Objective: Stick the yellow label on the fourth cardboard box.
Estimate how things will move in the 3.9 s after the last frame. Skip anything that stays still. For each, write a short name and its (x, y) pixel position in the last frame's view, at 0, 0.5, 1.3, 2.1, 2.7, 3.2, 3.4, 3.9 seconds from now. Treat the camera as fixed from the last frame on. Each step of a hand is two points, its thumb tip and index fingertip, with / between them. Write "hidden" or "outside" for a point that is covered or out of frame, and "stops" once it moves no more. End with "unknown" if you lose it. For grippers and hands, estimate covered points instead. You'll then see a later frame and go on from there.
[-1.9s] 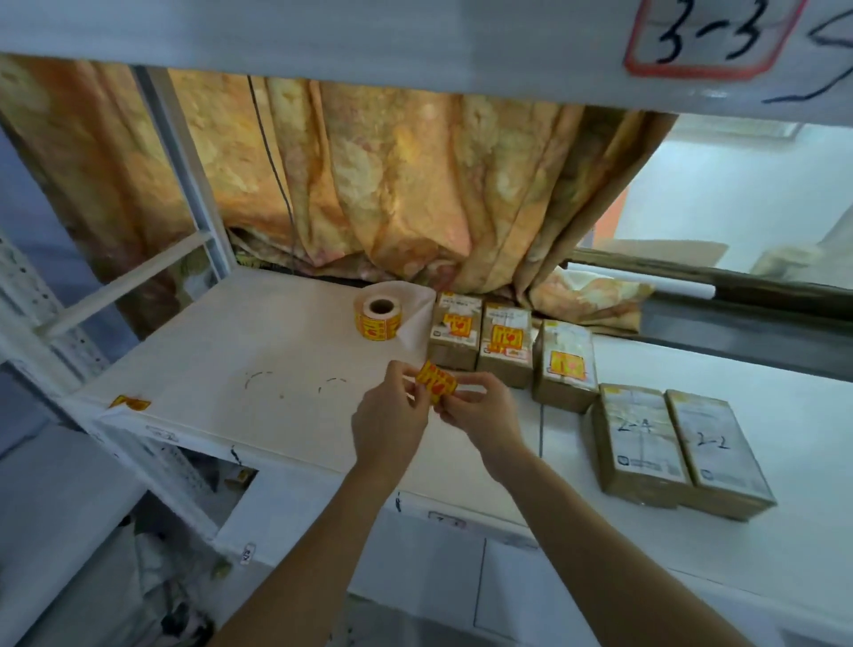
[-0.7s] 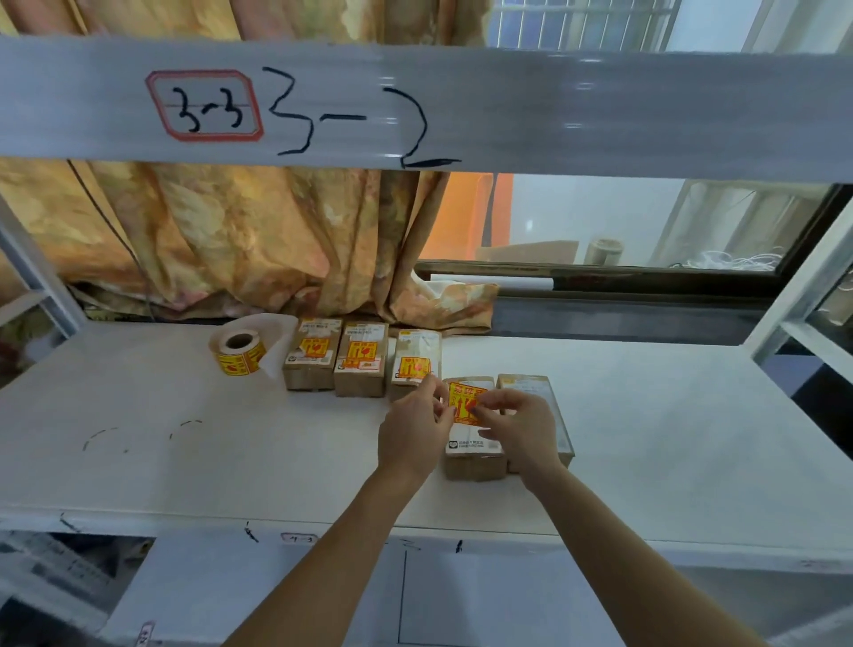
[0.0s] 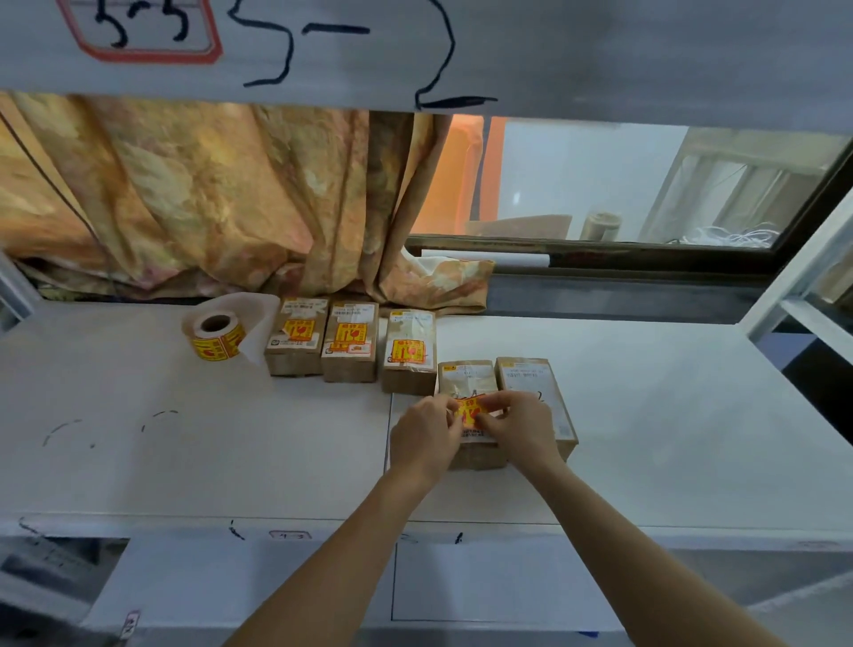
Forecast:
yellow label: (469, 414) (473, 418) (472, 419) (471, 419) (467, 403) (459, 360) (458, 353) (459, 352)
cardboard box marked 2-4: (471, 408) (471, 408) (471, 408) (471, 408) (467, 396) (460, 350) stops
left hand: (463, 409)/(459, 397) (468, 412)/(469, 395) (458, 420)/(456, 390) (459, 417)/(457, 392) (455, 445)/(454, 432) (441, 407)/(442, 400) (440, 403)/(445, 394) (448, 392)/(453, 377)
right hand: (472, 408)/(475, 397) (478, 415)/(473, 403) (487, 420)/(485, 396) (483, 422)/(479, 408) (478, 426)/(470, 411) (474, 381)/(467, 377) stops

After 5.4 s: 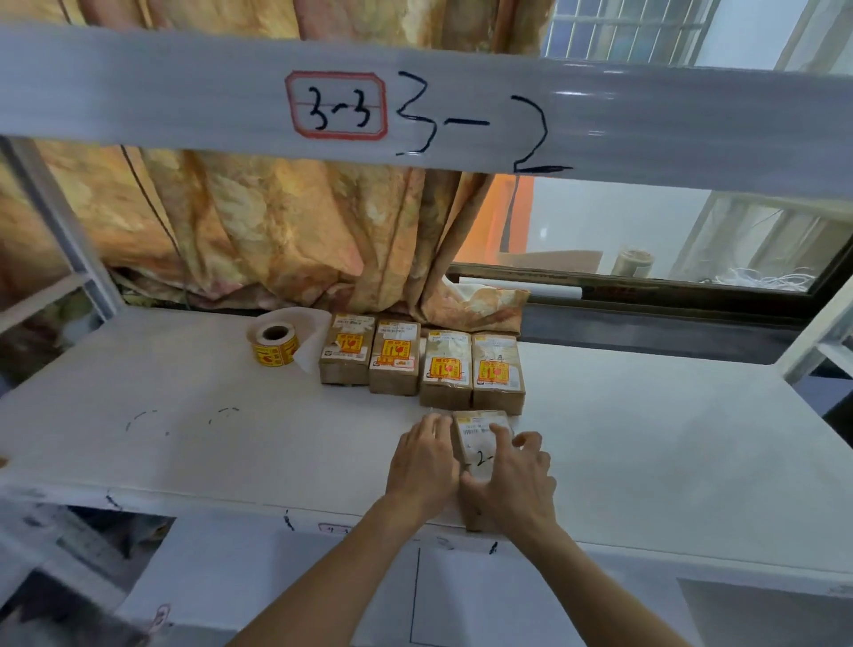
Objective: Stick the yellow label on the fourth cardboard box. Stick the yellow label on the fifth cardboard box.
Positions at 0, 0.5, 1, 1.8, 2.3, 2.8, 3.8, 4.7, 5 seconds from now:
yellow label: hidden outside outside outside outside outside (219, 375) (384, 416) (395, 432)
cardboard box marked 2-2: (482, 456) (386, 444) (404, 454) stops
left hand: (454, 452)/(452, 414) (323, 455)/(323, 427) (241, 455)/(242, 429) outside outside outside (216, 379)/(206, 368) (369, 406)/(367, 401) (384, 413)/(379, 416)
right hand: (452, 464)/(491, 426) (351, 454)/(392, 417) (279, 446)/(281, 417) (22, 483)/(24, 468) outside outside/(4, 453) (222, 370)/(218, 369) (391, 411)/(389, 402) (409, 424)/(411, 427)

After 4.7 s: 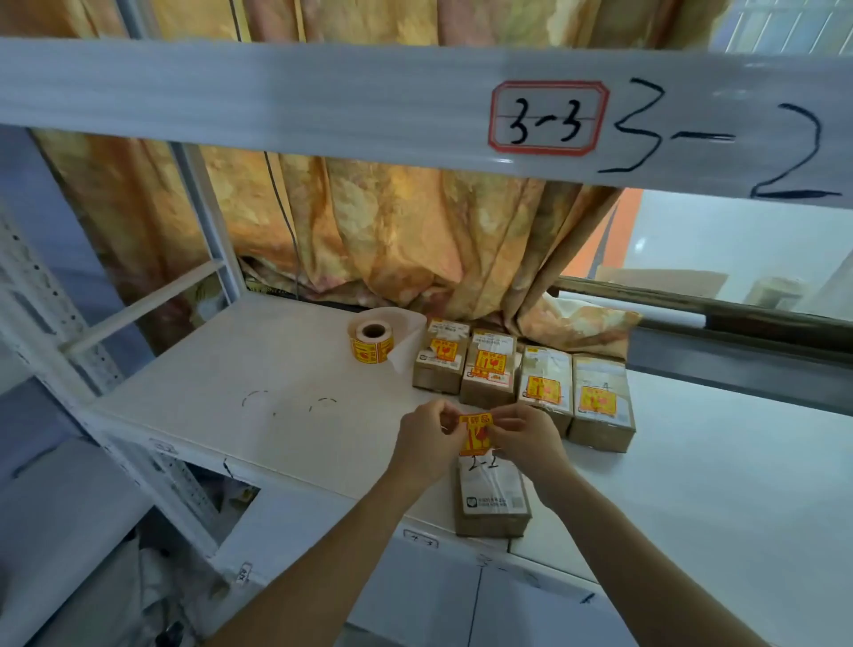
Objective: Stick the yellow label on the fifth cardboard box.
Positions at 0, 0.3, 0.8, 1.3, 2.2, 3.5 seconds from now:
yellow label: (476, 432) (486, 450) (485, 469) (489, 472) (487, 476) (510, 468)
left hand: (464, 420)/(460, 414) (478, 430)/(472, 431) (483, 456)/(474, 447) (487, 468)/(478, 455) (487, 480)/(477, 441) (503, 471)/(496, 434)
right hand: (486, 428)/(484, 419) (503, 445)/(505, 449) (503, 462)/(500, 461) (500, 470)/(498, 464) (496, 483)/(489, 460) (524, 484)/(526, 451)

